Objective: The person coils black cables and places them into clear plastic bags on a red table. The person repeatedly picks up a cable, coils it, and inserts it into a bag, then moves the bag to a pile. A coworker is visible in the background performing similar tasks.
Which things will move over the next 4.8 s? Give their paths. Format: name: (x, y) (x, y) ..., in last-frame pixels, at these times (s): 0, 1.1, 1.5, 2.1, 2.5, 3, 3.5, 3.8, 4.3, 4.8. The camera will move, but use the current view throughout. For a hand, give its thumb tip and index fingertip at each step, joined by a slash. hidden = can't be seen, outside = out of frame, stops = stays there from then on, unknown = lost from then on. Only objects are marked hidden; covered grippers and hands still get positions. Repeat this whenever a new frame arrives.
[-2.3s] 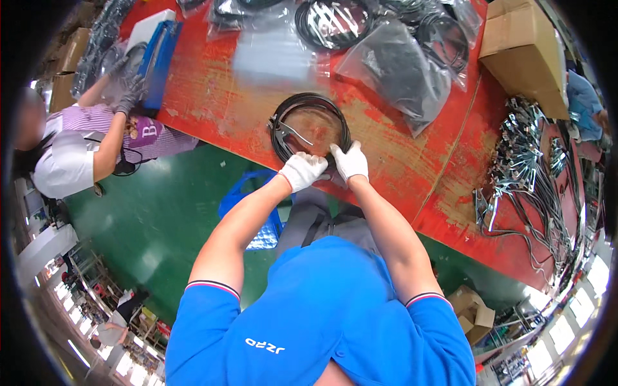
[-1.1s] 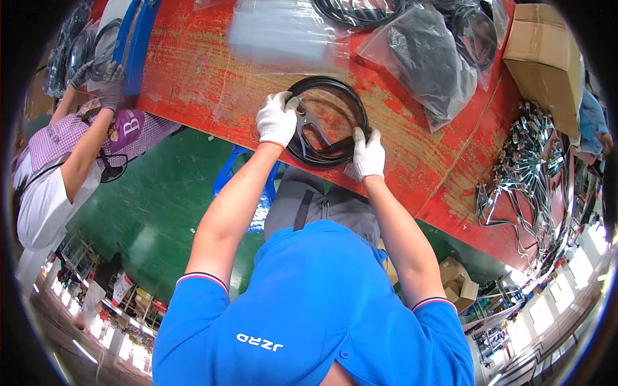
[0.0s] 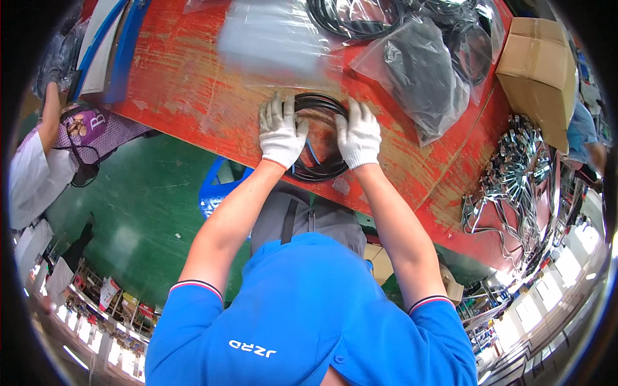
coiled black cable with metal clamp: (315, 137) (308, 145) (302, 150) stops
clear plastic bag: hidden hidden (302, 60) (302, 50) (306, 52) (305, 48) (291, 47) (294, 47) (307, 59) (311, 85)
left hand: (305, 121)/(288, 96) (289, 122)/(277, 107) (285, 77)/(282, 72) (288, 70)/(283, 68) (289, 69)/(287, 67) (287, 68)/(287, 67) (288, 66)/(286, 67) (286, 83)/(283, 68) (272, 84)/(268, 79) (278, 110)/(273, 108)
right hand: (339, 118)/(353, 100) (331, 113)/(333, 105) (356, 85)/(353, 82) (312, 83)/(326, 55) (312, 75)/(312, 93) (303, 79)/(301, 85) (312, 70)/(315, 52) (335, 73)/(333, 63) (360, 85)/(361, 79) (343, 128)/(344, 136)

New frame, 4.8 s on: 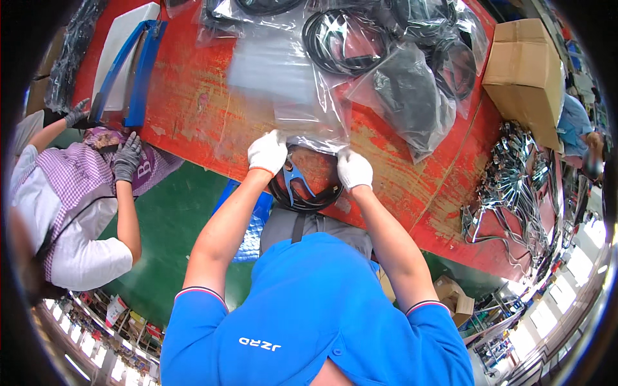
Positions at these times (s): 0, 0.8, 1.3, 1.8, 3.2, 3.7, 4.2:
clear plastic bag: (311, 114) (306, 116) (309, 111) (305, 122) (299, 131) (296, 135) (300, 138)
left hand: (282, 139)/(278, 136) (273, 137)/(267, 145) (271, 136)/(264, 143) (267, 150)/(262, 148) (259, 173)/(257, 171) (259, 181)/(256, 181) (266, 188)/(264, 188)
right hand: (342, 152)/(343, 159) (344, 144)/(341, 155) (345, 144)/(341, 156) (341, 158)/(345, 157) (337, 167)/(341, 169) (336, 171)/(340, 174) (338, 175)/(340, 182)

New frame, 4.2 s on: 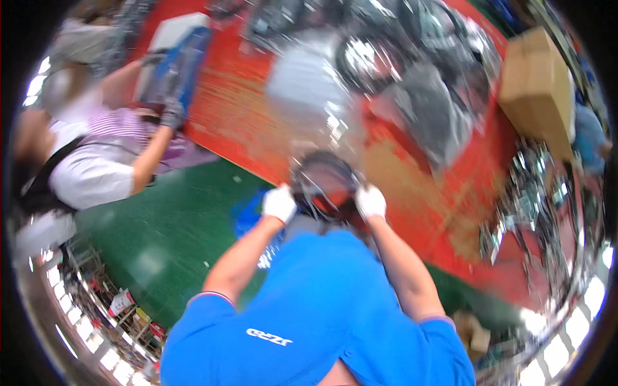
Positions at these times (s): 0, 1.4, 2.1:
coiled black cable with metal clamp: (325, 183) (330, 181) (315, 193)
clear plastic bag: (325, 150) (329, 165) (317, 183)
left hand: (290, 194)/(287, 194) (297, 209)/(294, 214) (248, 175)/(251, 190)
right hand: (359, 186)/(360, 194) (363, 202)/(367, 207) (382, 150)/(388, 171)

